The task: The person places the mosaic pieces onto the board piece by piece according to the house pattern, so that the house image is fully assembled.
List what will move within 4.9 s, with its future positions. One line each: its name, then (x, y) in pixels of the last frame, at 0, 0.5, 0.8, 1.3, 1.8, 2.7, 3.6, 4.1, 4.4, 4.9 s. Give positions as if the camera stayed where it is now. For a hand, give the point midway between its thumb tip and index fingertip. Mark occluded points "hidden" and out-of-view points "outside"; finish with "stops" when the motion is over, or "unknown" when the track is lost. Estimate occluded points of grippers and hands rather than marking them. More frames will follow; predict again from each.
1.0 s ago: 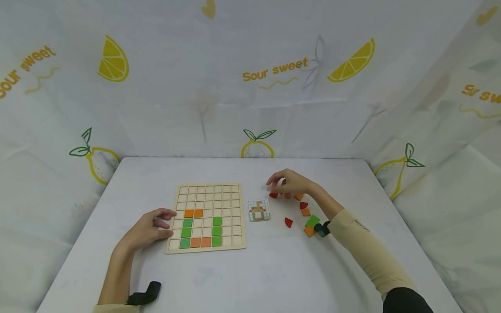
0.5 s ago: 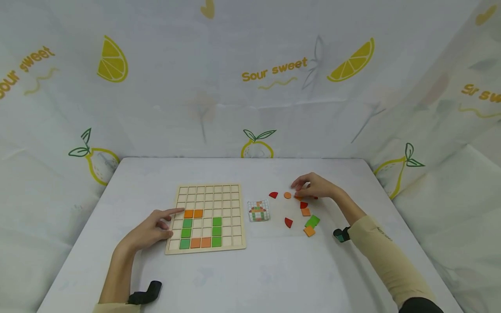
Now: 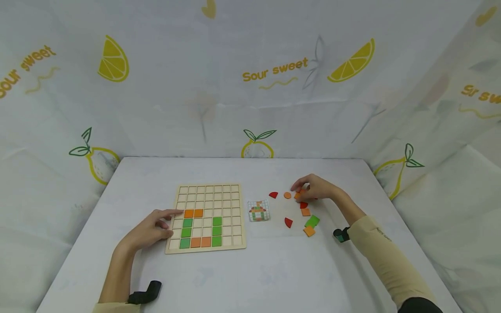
orange square tile: (299, 197) (299, 196) (299, 197) (291, 191) (264, 189) (211, 204) (208, 213) stops
right hand: (300, 197) (304, 198) (304, 199) (295, 194) (269, 192) (215, 208) (217, 208) (244, 191) (264, 186) (295, 194)

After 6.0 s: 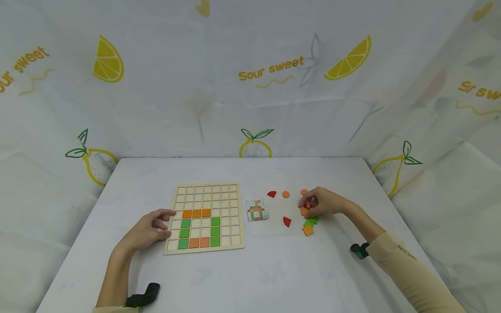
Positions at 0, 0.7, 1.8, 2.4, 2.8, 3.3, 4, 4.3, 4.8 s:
light orange square tile: (304, 210) (303, 210) (237, 199) (215, 211) stops
right hand: (309, 214) (309, 212) (242, 202) (219, 214) (219, 214) (225, 206) (262, 191) (274, 193) (276, 196)

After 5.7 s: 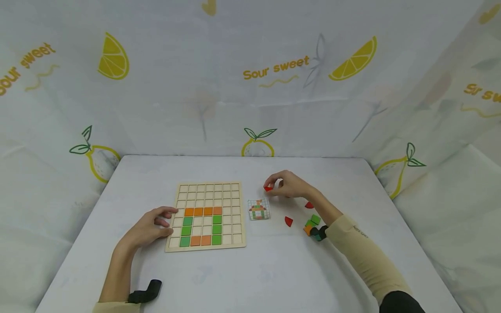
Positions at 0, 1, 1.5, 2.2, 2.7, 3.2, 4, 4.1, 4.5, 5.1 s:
red quarter-circle tile: (268, 188) (228, 201) (226, 209) stops
red quarter-circle tile: (316, 194) (316, 194) (316, 194) (316, 194) (316, 194) (316, 194) (316, 194) (316, 194) (310, 188) (273, 183)
right hand: (272, 193) (231, 206) (230, 212) (241, 201) (276, 187) (313, 187) (321, 196) (321, 196) (315, 193) (276, 187)

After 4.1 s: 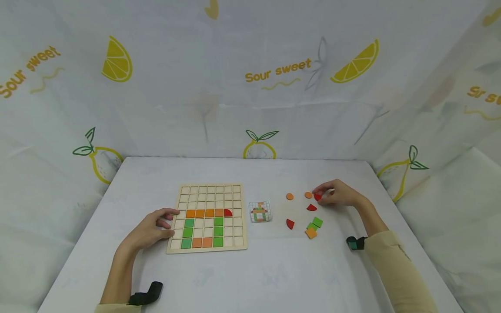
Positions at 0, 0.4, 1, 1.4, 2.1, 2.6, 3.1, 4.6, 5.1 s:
red quarter-circle tile: (318, 197) (312, 191) (274, 186) (241, 188) (193, 204) (184, 211) (180, 214) stops
right hand: (323, 198) (316, 195) (278, 190) (245, 193) (195, 209) (186, 216) (187, 216) (194, 205) (230, 187)

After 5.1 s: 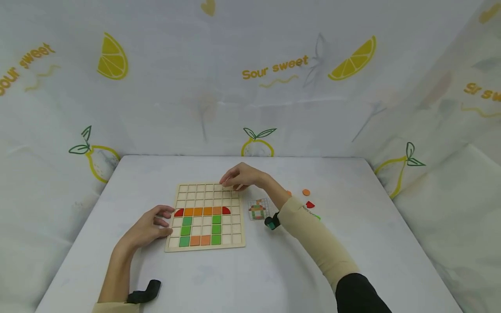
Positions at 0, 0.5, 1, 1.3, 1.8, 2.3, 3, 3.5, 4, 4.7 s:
red quarter-circle tile: (288, 221) (288, 221) (288, 221) (288, 221) (288, 220) (285, 222) (279, 214) (256, 200) (221, 193) (191, 199)
right hand: (228, 184) (265, 179) (301, 193) (303, 209) (295, 222) (293, 223) (289, 217) (265, 203) (229, 197) (199, 201)

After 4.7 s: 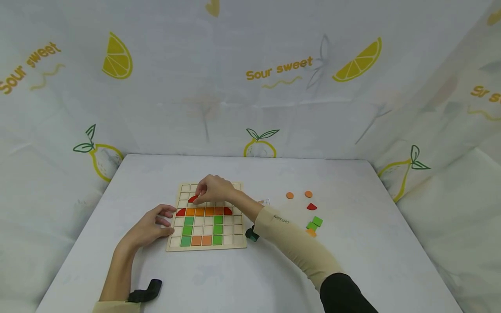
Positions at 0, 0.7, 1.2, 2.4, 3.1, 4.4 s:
right hand: (201, 201) (198, 204) (201, 199) (273, 186) (318, 209) (324, 222)

